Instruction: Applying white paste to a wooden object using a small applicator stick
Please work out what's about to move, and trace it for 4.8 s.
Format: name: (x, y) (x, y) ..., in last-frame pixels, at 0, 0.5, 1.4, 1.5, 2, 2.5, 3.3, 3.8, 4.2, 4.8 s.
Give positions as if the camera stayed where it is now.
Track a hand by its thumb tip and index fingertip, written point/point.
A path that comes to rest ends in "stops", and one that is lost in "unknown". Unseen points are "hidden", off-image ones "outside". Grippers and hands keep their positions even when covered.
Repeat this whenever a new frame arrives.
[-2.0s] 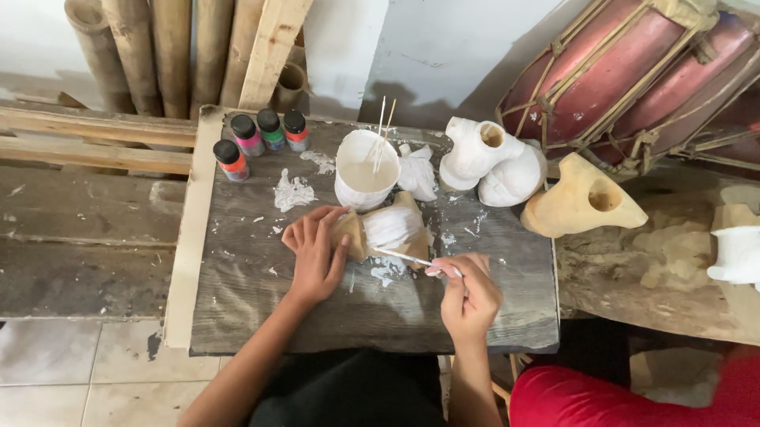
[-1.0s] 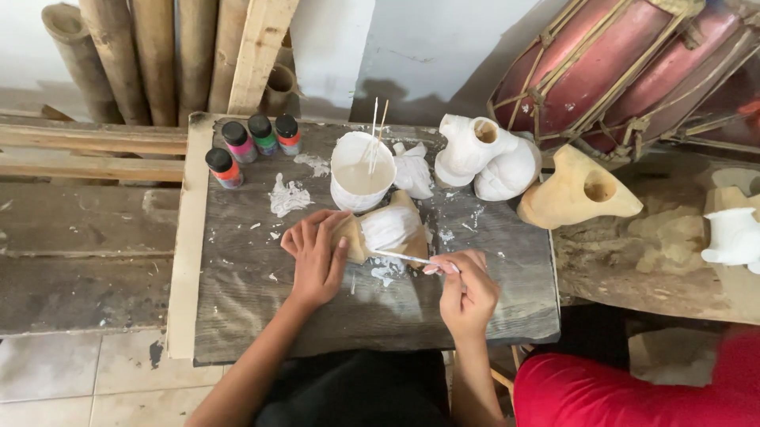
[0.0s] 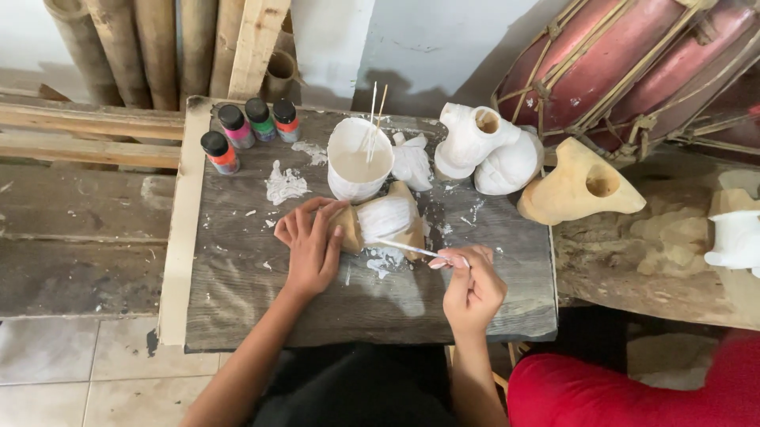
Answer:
thin white applicator stick: (419, 250) (410, 247) (427, 246) (405, 250) (408, 253) (424, 251) (440, 246) (438, 252) (433, 252) (449, 235)
right hand: (459, 252)/(439, 257) (446, 245)/(426, 252) (465, 250)/(443, 255) (442, 249)/(423, 254) (448, 260)/(430, 259) (468, 257)/(446, 255) (494, 249)/(472, 251) (485, 265)/(465, 266) (479, 262)/(459, 266) (503, 244)/(479, 245)

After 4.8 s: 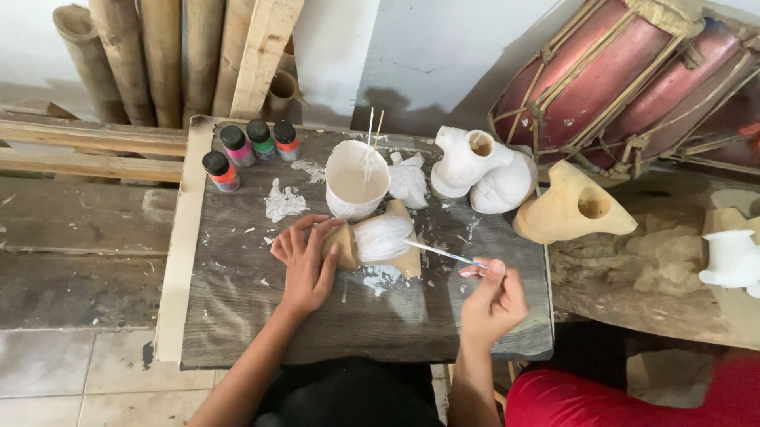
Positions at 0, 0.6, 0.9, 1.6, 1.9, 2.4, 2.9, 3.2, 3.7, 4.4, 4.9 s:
thin white applicator stick: (446, 254) (419, 252) (444, 240) (407, 242) (439, 234) (436, 234) (417, 239) (415, 239) (431, 239) (431, 232) (448, 233)
right hand: (500, 263)/(476, 264) (462, 245)/(440, 253) (495, 236)/(470, 242) (447, 226)/(426, 241) (487, 227)/(464, 237) (483, 223)/(459, 238) (438, 225)/(428, 249) (435, 227)/(426, 254) (464, 230)/(445, 242) (474, 218)/(451, 229) (491, 222)/(465, 232)

